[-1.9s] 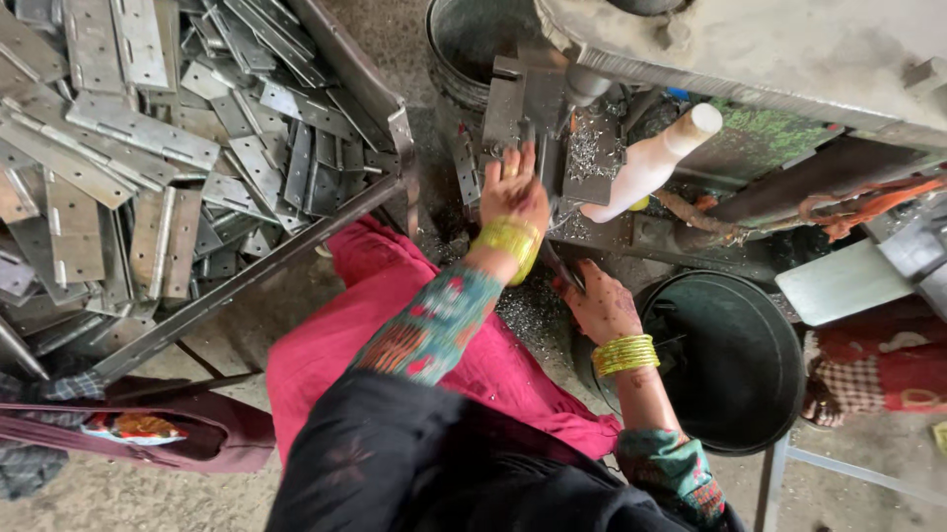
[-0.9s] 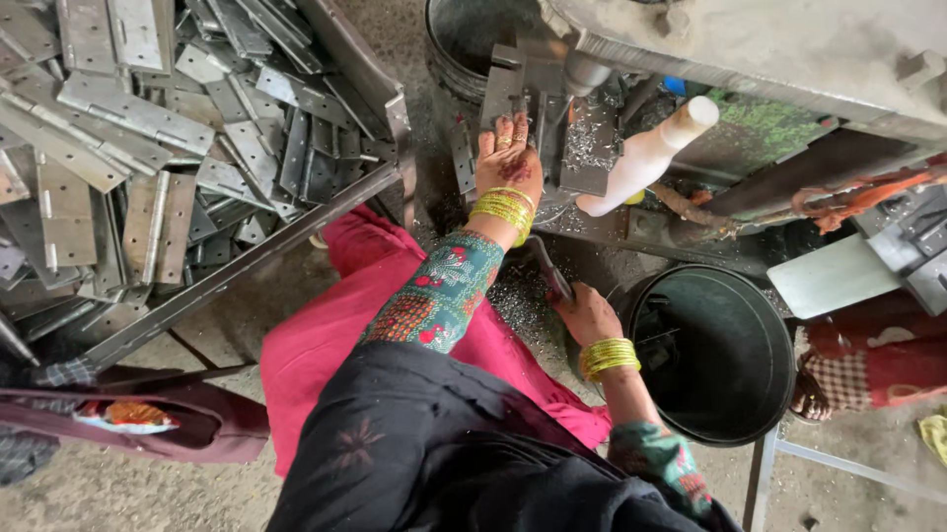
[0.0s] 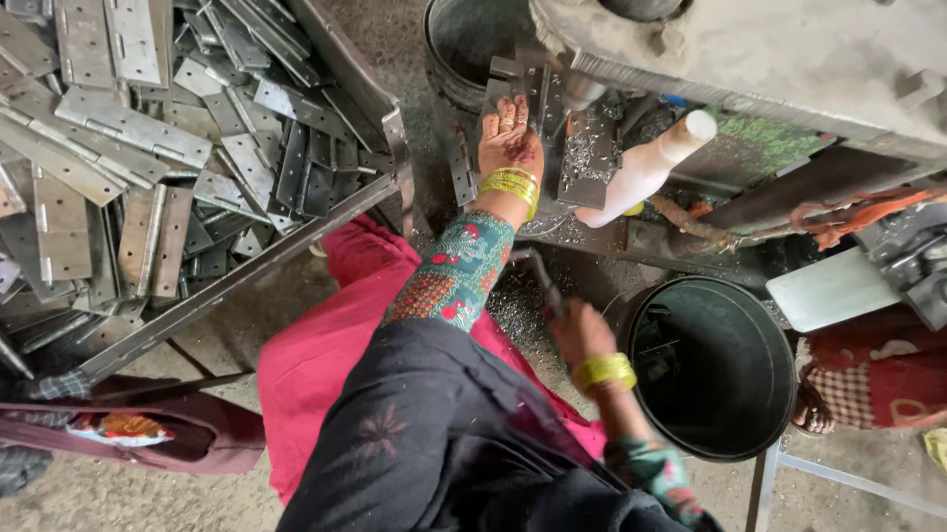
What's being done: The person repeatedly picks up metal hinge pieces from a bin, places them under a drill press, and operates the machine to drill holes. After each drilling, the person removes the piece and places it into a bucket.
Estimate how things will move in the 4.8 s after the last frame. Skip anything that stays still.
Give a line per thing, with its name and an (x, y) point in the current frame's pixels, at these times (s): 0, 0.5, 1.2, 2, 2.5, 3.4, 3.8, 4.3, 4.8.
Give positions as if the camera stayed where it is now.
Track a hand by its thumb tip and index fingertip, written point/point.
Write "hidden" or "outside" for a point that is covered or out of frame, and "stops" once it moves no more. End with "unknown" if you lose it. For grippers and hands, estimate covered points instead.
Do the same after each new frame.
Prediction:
bent metal lever handle: (540, 273) (539, 273) (559, 265) (549, 270) (542, 271) (532, 286) (538, 279) (530, 291) (547, 269)
steel hinge with holes: hidden hidden (487, 182) (536, 136) (543, 134) (530, 139) (538, 123) (531, 104) (534, 183)
left hand: (526, 136)/(519, 114) (358, 193)/(349, 180) (463, 187)/(461, 159) (530, 195)/(531, 175) (525, 199)/(524, 183) (506, 171)/(511, 150) (525, 162)/(518, 158) (523, 137)/(517, 121) (517, 228)/(520, 201)
right hand: (552, 320)/(566, 321) (559, 309)/(579, 300) (574, 289)/(590, 276) (559, 307)/(574, 298) (550, 317)/(557, 319) (543, 321)/(554, 324) (548, 320)/(556, 319) (538, 328)/(549, 331) (572, 287)/(591, 262)

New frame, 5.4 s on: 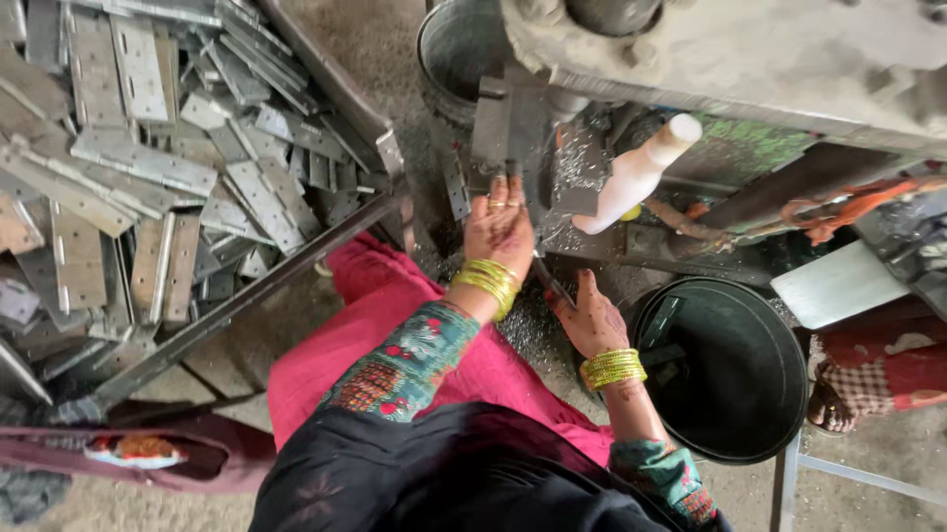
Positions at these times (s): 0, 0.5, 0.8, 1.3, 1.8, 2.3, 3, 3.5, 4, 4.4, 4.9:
bent metal lever handle: (543, 275) (542, 277) (535, 299) (530, 296) (534, 289) (549, 291) (537, 290) (540, 291) (549, 277) (538, 296) (544, 288)
steel hinge with holes: (521, 180) (525, 169) (523, 168) (516, 157) (519, 136) (535, 113) hidden hidden hidden hidden hidden
steel hinge with holes: hidden hidden hidden hidden hidden hidden hidden (351, 199) (524, 174) (523, 177) (533, 153)
left hand: (522, 200)/(519, 181) (518, 203)/(517, 185) (505, 202)/(503, 173) (515, 194)/(509, 181) (495, 183)/(490, 187) (524, 150)/(510, 124) (251, 167)/(240, 157) (340, 192)/(348, 169) (526, 219)/(525, 193) (520, 205)/(517, 186) (523, 188)/(520, 171)
right hand: (557, 295)/(586, 272) (553, 311)/(572, 297) (540, 332)/(555, 336) (541, 335)/(554, 336) (547, 333)/(559, 337) (551, 327)/(569, 332) (539, 335)/(560, 338) (544, 330)/(557, 327) (554, 305)/(575, 306) (547, 328)/(561, 330) (550, 325)/(567, 328)

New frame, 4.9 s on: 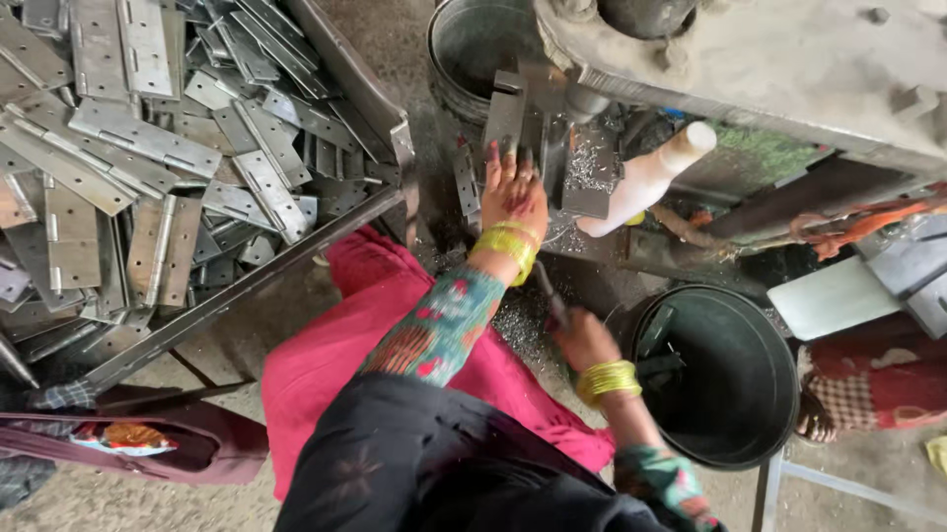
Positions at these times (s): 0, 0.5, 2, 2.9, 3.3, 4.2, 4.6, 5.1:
bent metal lever handle: (545, 282) (545, 277) (551, 275) (543, 291) (535, 295) (545, 298) (532, 286) (541, 245)
steel hinge with holes: (540, 145) (539, 117) (538, 150) (536, 144) (531, 143) (549, 109) hidden hidden
left hand: (529, 181)/(526, 163) (524, 158)/(520, 137) (543, 204)/(542, 199) (527, 173)/(521, 143) (520, 183)/(517, 175) (534, 160)/(525, 128) (317, 203)/(314, 194) (341, 179)/(342, 168)
right hand: (550, 320)/(567, 323) (553, 321)/(566, 321) (569, 288)/(585, 274) (545, 317)/(559, 316) (542, 328)/(555, 331) (542, 337)/(557, 338) (530, 325)/(541, 310) (535, 283)/(563, 278)

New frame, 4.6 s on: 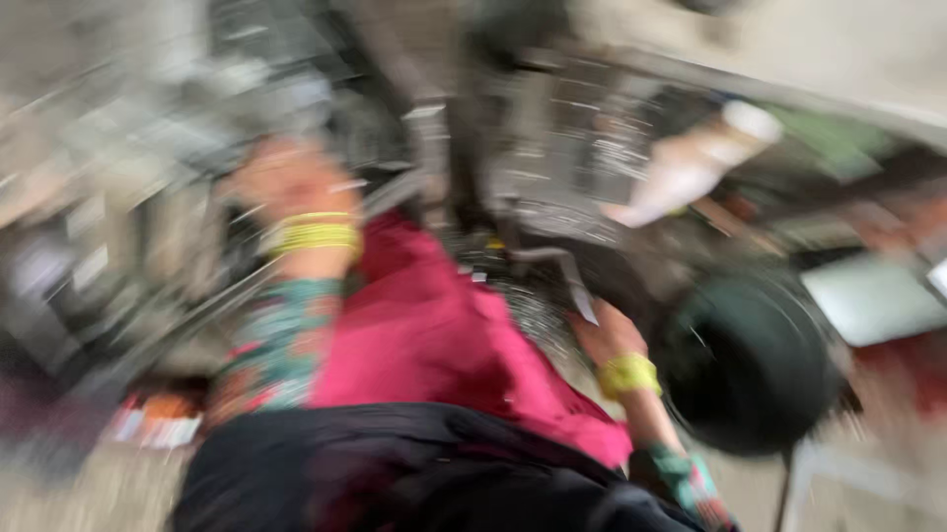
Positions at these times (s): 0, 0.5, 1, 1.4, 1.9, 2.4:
bent metal lever handle: (574, 281) (590, 240) (569, 236) (573, 243) (578, 248) (582, 252)
steel hinge with holes: hidden (335, 174) (438, 206) (523, 232) (600, 252) (571, 163)
left hand: (374, 179)/(371, 171) (394, 158)/(395, 147) (267, 190)/(267, 169) (498, 245)/(505, 218) (557, 242)/(564, 229) (556, 203)/(557, 179)
right hand: (569, 319)/(581, 305) (580, 278)/(608, 275) (557, 274)/(584, 270) (567, 281)/(598, 240) (623, 275)/(619, 254) (590, 285)/(613, 266)

